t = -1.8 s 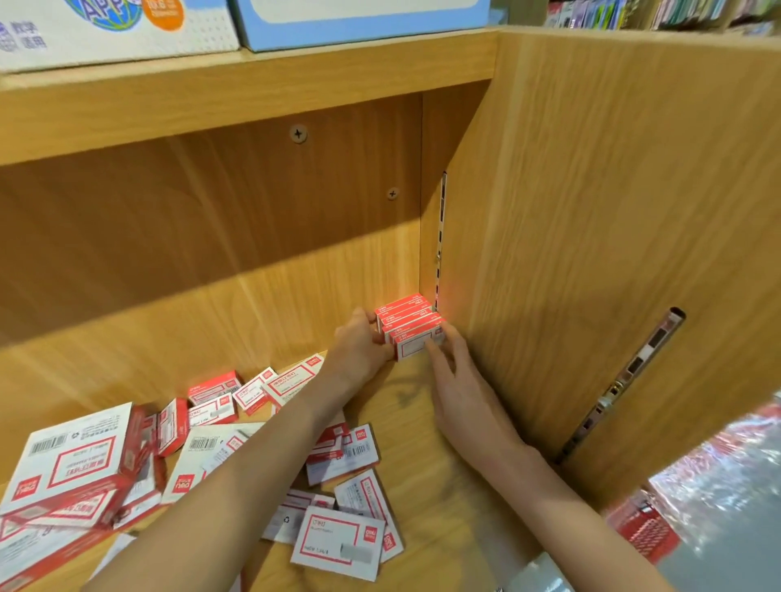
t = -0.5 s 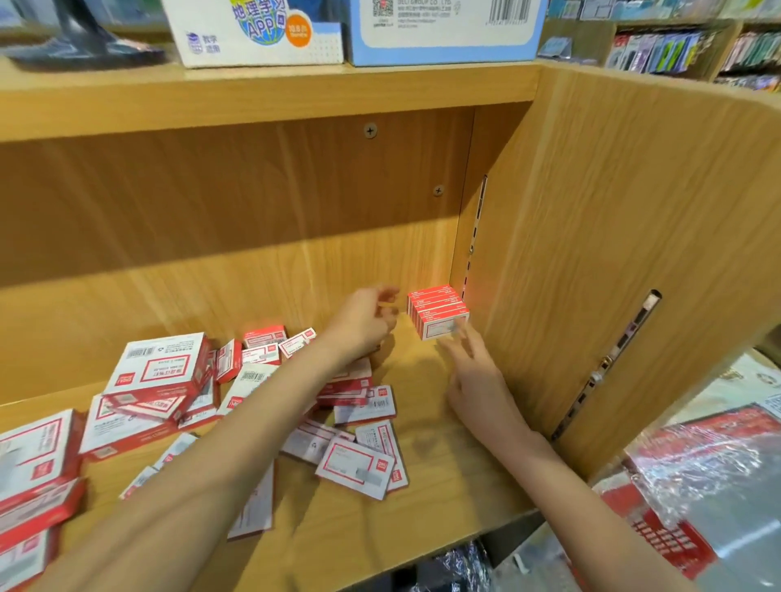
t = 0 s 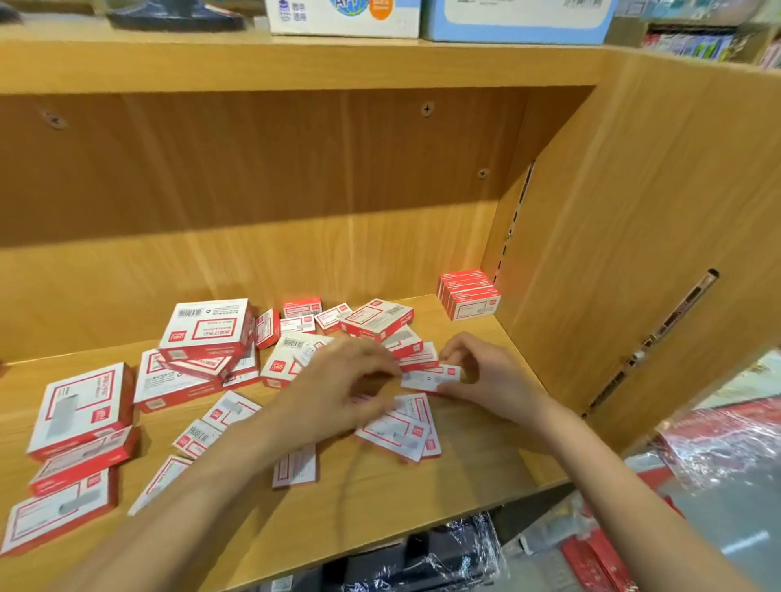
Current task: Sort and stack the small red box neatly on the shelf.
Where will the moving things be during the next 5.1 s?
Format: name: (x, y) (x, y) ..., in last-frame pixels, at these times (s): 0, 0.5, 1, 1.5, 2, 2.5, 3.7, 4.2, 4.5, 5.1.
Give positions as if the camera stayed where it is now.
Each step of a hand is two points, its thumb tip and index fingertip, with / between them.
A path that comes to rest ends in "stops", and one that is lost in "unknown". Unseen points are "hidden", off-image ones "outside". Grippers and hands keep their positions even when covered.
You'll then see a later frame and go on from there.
small red and white staple box: (431, 378) (461, 389) (465, 396) (421, 402) (409, 393) (483, 329) (479, 317) (486, 318) stops
small red and white staple box: (393, 433) (403, 419) (417, 389) (415, 388) (403, 383) (480, 317) (476, 304) (482, 308) stops
small red and white staple box: (378, 396) (394, 385) (409, 375) (407, 376) (396, 374) (476, 311) (473, 298) (478, 303) stops
medium red and white staple box: (402, 343) (402, 343) (402, 343) (402, 343) (402, 343) hidden hidden (397, 332) (381, 345) (396, 317)
left hand: (403, 402)/(405, 374) (412, 436)/(433, 386) (421, 374)/(426, 361) (410, 380)/(403, 366) (402, 411)/(399, 352) (447, 337)/(453, 307) (465, 341)/(462, 312) (376, 344)/(367, 309) (373, 350)/(351, 320) (373, 333)/(378, 331)
right hand: (433, 387)/(441, 361) (466, 394)/(468, 384) (464, 400)/(465, 388) (424, 401)/(424, 355) (410, 389)/(400, 335) (493, 329)/(485, 296) (494, 350)/(490, 313) (382, 358)/(394, 308) (356, 383)/(384, 316) (378, 341)/(409, 289)

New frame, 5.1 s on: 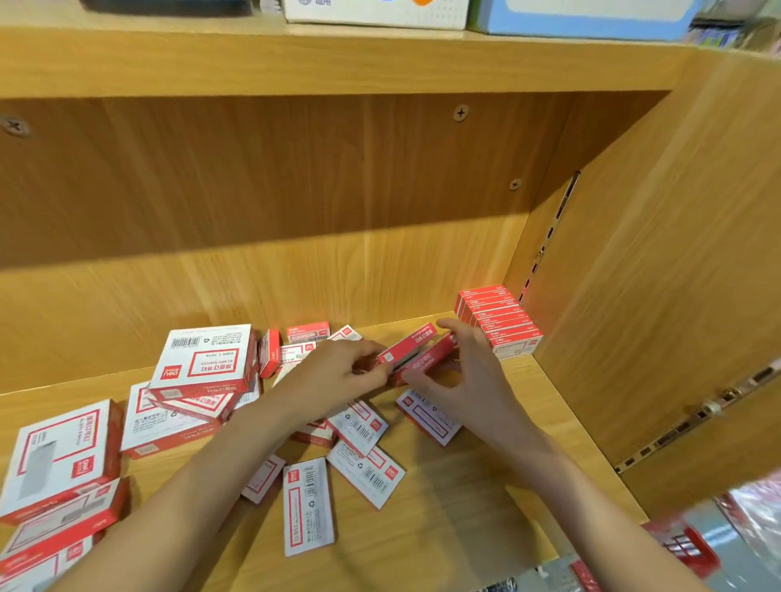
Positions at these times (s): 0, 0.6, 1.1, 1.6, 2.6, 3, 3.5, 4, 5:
medium red and white staple box: (405, 347) (386, 332) (388, 322) (400, 328) (403, 292) (388, 294) stops
medium red and white staple box: (427, 356) (401, 343) (416, 335) (435, 339) (406, 313) (391, 316) stops
small red and white staple box: (428, 415) (428, 415) (428, 415) (428, 415) (428, 415) (428, 415) (435, 419) (422, 450) (538, 352)
small red and white staple box: (358, 425) (358, 425) (358, 425) (358, 425) (358, 425) (358, 425) (339, 425) (374, 418) (525, 340)
left hand: (395, 366)/(398, 360) (379, 368)/(387, 332) (387, 349)/(394, 319) (384, 330)/(402, 321) (386, 325)/(380, 312) (361, 336)/(365, 321) (371, 437)/(359, 398) (383, 415)/(379, 395) (520, 357)/(487, 332)
right hand: (400, 375)/(433, 313) (391, 369)/(413, 305) (395, 365)/(406, 305) (443, 338)/(442, 308) (415, 318)/(429, 271) (400, 329)/(413, 280) (433, 422)/(448, 387) (433, 434)/(429, 399) (537, 399)/(524, 359)

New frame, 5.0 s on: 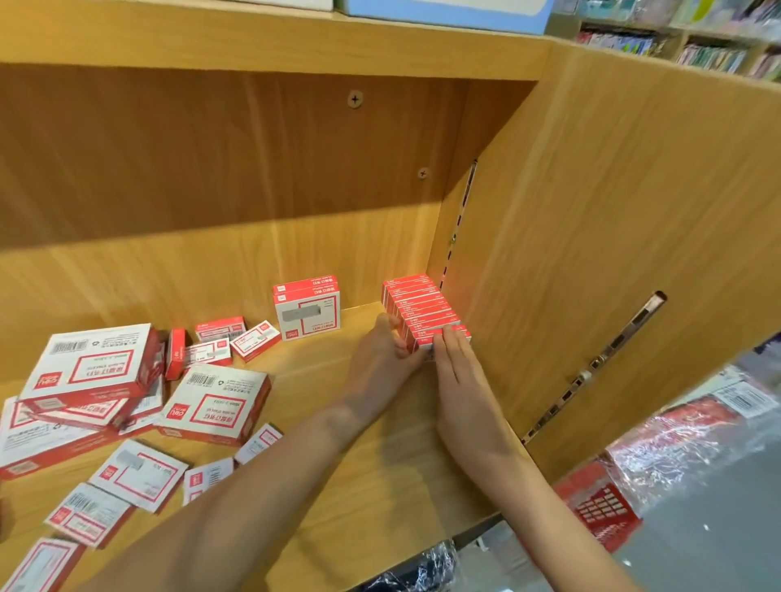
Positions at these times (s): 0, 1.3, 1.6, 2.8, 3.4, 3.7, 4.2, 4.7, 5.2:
small red and white staple box: (441, 334) (435, 349) (435, 349) (435, 349) hidden hidden hidden hidden hidden
small red and white staple box: (259, 443) (285, 464) (296, 438) (368, 402) (441, 346) (441, 343) (446, 356) stops
small red and white staple box: (207, 480) (217, 480) (287, 450) (376, 416) (444, 360) (444, 358) (452, 366) stops
small red and white staple box: (138, 474) hidden (172, 498) (358, 394) (438, 337) (437, 333) (442, 350) stops
medium red and white staple box: (215, 403) (215, 403) (215, 403) (215, 403) (215, 403) (215, 403) (241, 392) (226, 403) (236, 414)
left hand: (435, 342)/(406, 320) (228, 464)/(200, 446) (189, 440)/(186, 432) (350, 438)/(339, 393) (422, 376)/(413, 349) (421, 384)/(420, 352) (229, 382)/(247, 366) (154, 450)/(153, 391) (219, 422)/(206, 392)
right hand: (452, 381)/(442, 344) (287, 458)/(278, 450) (282, 443)/(293, 407) (367, 415)/(355, 385) (446, 377)/(445, 347) (456, 389)/(450, 345) (329, 389)/(327, 362) (219, 425)/(234, 387) (246, 428)/(247, 388)

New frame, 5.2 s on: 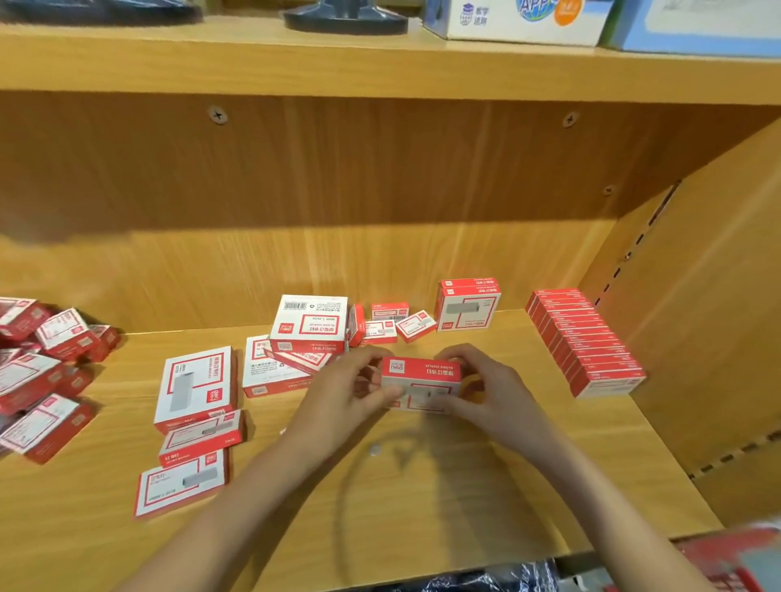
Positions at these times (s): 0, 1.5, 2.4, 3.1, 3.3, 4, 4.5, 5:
medium red and white staple box: (421, 383) (528, 311) (508, 298) (516, 287) stops
medium red and white staple box: (310, 321) (310, 321) (310, 321) (310, 321) (326, 322) (425, 373) (491, 363) (532, 343)
medium red and white staple box: (303, 359) (303, 359) (303, 359) (303, 359) (308, 358) (328, 355) (398, 364) (483, 358)
left hand: (405, 387)/(400, 359) (461, 301)/(461, 275) (443, 316)/(456, 283) (398, 313)/(403, 289) (315, 321)/(318, 301) (322, 372)/(328, 331) (385, 370)/(383, 343) (469, 357)/(471, 330)
right hand: (427, 397)/(433, 363) (533, 310)/(529, 287) (523, 307)/(521, 276) (505, 309)/(500, 292) (401, 330)/(397, 311) (437, 347)/(437, 381) (495, 369)/(497, 341) (543, 351)/(543, 323)

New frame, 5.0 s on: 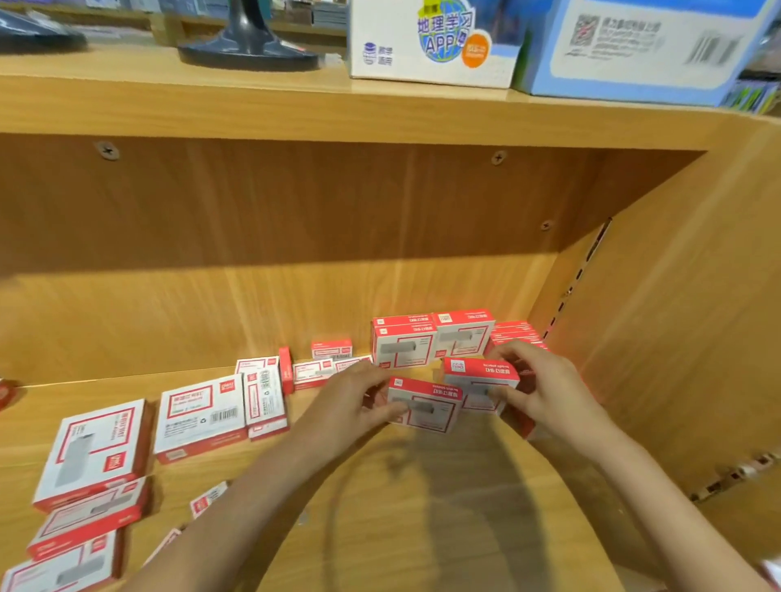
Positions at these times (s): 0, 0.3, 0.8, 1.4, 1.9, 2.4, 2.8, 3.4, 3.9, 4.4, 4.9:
medium red and white staple box: (478, 383) (469, 354) stops
medium red and white staple box: (423, 404) (431, 397) (444, 384) (413, 355) (401, 359) stops
large red and white staple box: (200, 417) (200, 417) (200, 417) (200, 417) (200, 417) (207, 414) (207, 417) (197, 417) (183, 421) stops
small red and white staple box: (262, 394) (262, 394) (262, 394) (262, 394) (266, 402) (269, 410) (316, 437) (319, 448) (326, 452) (315, 440) (380, 444)
small red and white staple box: (267, 427) (267, 427) (267, 427) (267, 427) (267, 427) (267, 427) (267, 427) (301, 384) (343, 429) (336, 417) (397, 424)
tiny red and white staple box: (209, 500) (209, 500) (209, 500) (209, 500) (209, 500) (209, 500) (209, 500) (209, 500) (222, 523) (204, 494) (204, 494)
tiny red and white staple box: (162, 571) (162, 571) (162, 571) (162, 571) (162, 571) (162, 571) (162, 571) (162, 571) (156, 581) (147, 560) (147, 560)
left hand: (409, 403)/(413, 373) (417, 393)/(422, 370) (425, 389)/(415, 379) (385, 365)/(376, 361) (320, 379)/(323, 366) (210, 453)/(210, 396) (208, 453)/(204, 398) (201, 448)/(202, 398) (216, 550)/(256, 481) (198, 424)/(209, 385) (308, 382)/(321, 358)
right hand: (488, 392)/(486, 364) (484, 357)/(484, 328) (495, 334)/(498, 323) (426, 361)/(433, 335) (394, 356)/(388, 343) (252, 447)/(260, 420) (299, 443)/(304, 416) (301, 398)/(313, 387) (310, 463)/(333, 419) (309, 427)/(314, 403) (373, 442)/(378, 419)

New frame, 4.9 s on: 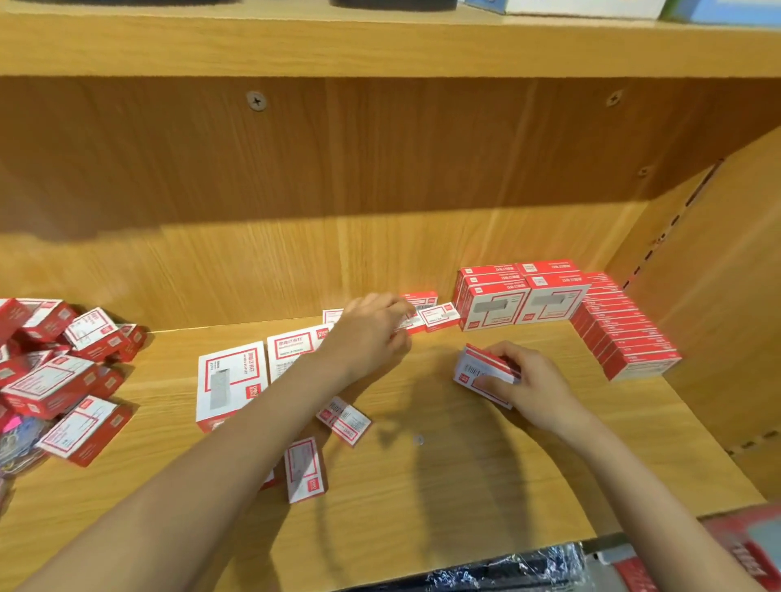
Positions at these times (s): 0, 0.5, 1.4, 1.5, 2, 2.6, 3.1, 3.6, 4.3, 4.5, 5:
small red and white staple box: (483, 380) (497, 401) (458, 386) (441, 388) (342, 479) (421, 408) (522, 413) (572, 418) (672, 399) (676, 400) (679, 420)
small red and white staple box: (492, 364) (481, 384) (445, 371) (428, 373) (327, 471) (403, 389) (512, 396) (562, 405) (658, 386) (662, 387) (661, 409)
small red and white staple box: (252, 433) (252, 433) (252, 433) (252, 433) (247, 434) (382, 401) (483, 376) (548, 382) (651, 363) (657, 363) (663, 370)
small red and white staple box: (235, 476) (235, 476) (235, 476) (235, 476) (232, 480) (353, 400) (492, 388) (555, 394) (657, 375) (663, 375) (671, 387)
tiny red and white staple box: (411, 321) (424, 367) (409, 377) stops
left hand: (407, 326)/(413, 306) (415, 383)/(411, 349) (309, 362)/(303, 334) (293, 377)/(286, 346) (245, 519)/(241, 427) (343, 419)/(330, 402) (476, 405)/(479, 358) (546, 421)/(532, 363) (641, 403)/(633, 343) (637, 385)/(634, 360) (657, 395)/(639, 371)
right hand: (472, 379)/(476, 359) (480, 404)/(487, 372) (441, 397)/(451, 370) (428, 398)/(434, 371) (337, 487)/(327, 460) (426, 417)/(417, 386) (505, 418)/(518, 388) (558, 424)/(553, 361) (671, 425)/(672, 374) (682, 432)/(686, 385) (693, 437)/(694, 405)

